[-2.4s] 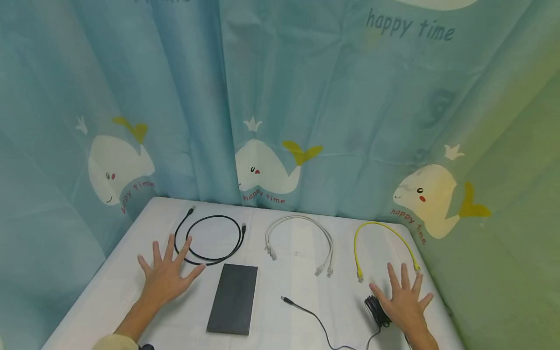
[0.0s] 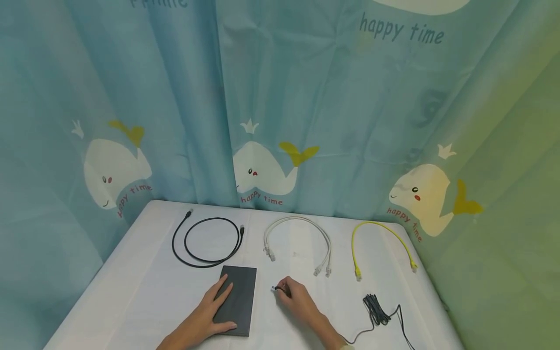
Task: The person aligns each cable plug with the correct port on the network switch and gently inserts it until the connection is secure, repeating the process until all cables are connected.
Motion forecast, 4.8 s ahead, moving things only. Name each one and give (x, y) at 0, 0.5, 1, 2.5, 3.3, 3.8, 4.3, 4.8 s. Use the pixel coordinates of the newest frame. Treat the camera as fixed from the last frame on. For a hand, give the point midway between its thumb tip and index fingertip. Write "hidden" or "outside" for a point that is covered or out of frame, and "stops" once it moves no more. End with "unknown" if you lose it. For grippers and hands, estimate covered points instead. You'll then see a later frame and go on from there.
right hand: (276, 291) (268, 287) (261, 283) (262, 278) stops

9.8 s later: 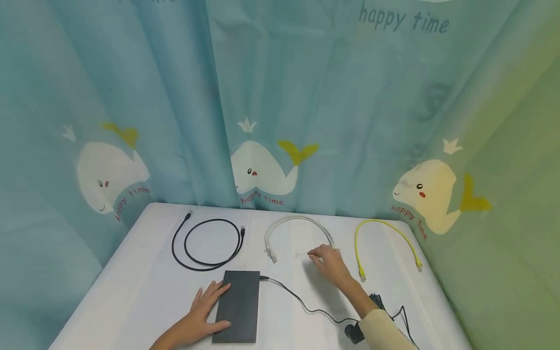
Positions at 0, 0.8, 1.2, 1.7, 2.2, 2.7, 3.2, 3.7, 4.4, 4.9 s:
yellow ethernet cable: (378, 221) (378, 221) (378, 222) (376, 224) (381, 223) (381, 225) (381, 226) (383, 232) (384, 237) (381, 238)
right hand: (309, 257) (362, 271) (361, 274) (358, 269) (363, 258) (371, 245) (384, 241) (372, 244) (349, 256) (333, 269)

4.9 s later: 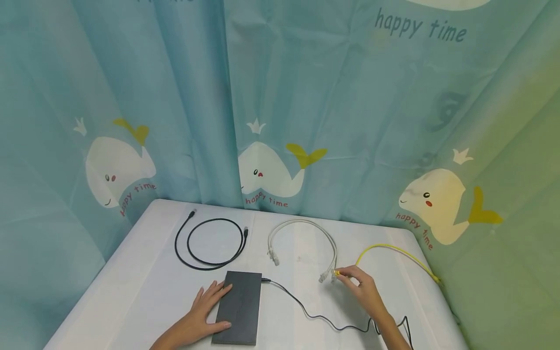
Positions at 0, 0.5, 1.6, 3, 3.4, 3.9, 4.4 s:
yellow ethernet cable: (387, 246) (385, 247) (378, 254) (362, 274) (362, 276) (358, 278) (355, 280)
right hand: (337, 275) (329, 286) (315, 298) (284, 313) (281, 312) (274, 318) (269, 319)

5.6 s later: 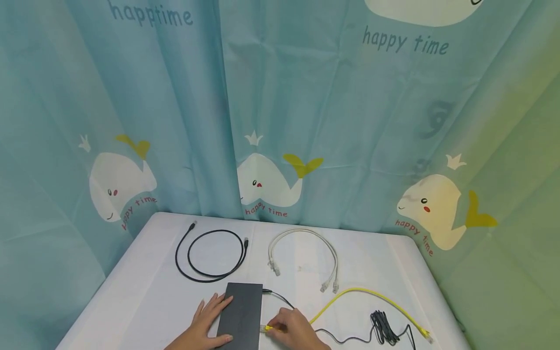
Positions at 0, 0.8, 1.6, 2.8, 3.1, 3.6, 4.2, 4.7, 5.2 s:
right hand: (266, 332) (267, 326) (263, 325) (261, 324) (261, 324) (262, 324) (264, 325) (300, 292) (320, 286)

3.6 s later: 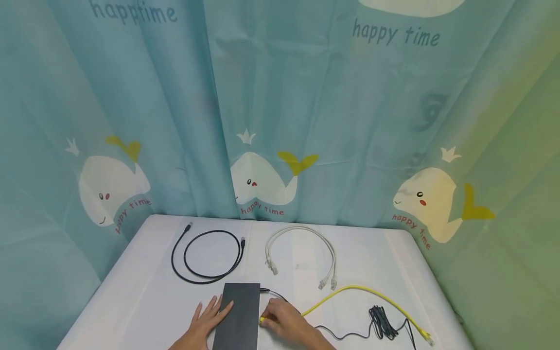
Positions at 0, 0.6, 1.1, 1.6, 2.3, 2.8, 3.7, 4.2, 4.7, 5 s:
gray ethernet cable: (304, 228) (304, 228) (304, 228) (304, 228) (304, 229) (305, 231) (310, 240) (312, 241) (313, 239) (317, 246)
right hand: (260, 323) (263, 325) (298, 290) (318, 283) (320, 288) (318, 288) (308, 300) (307, 308) (301, 311) (295, 308)

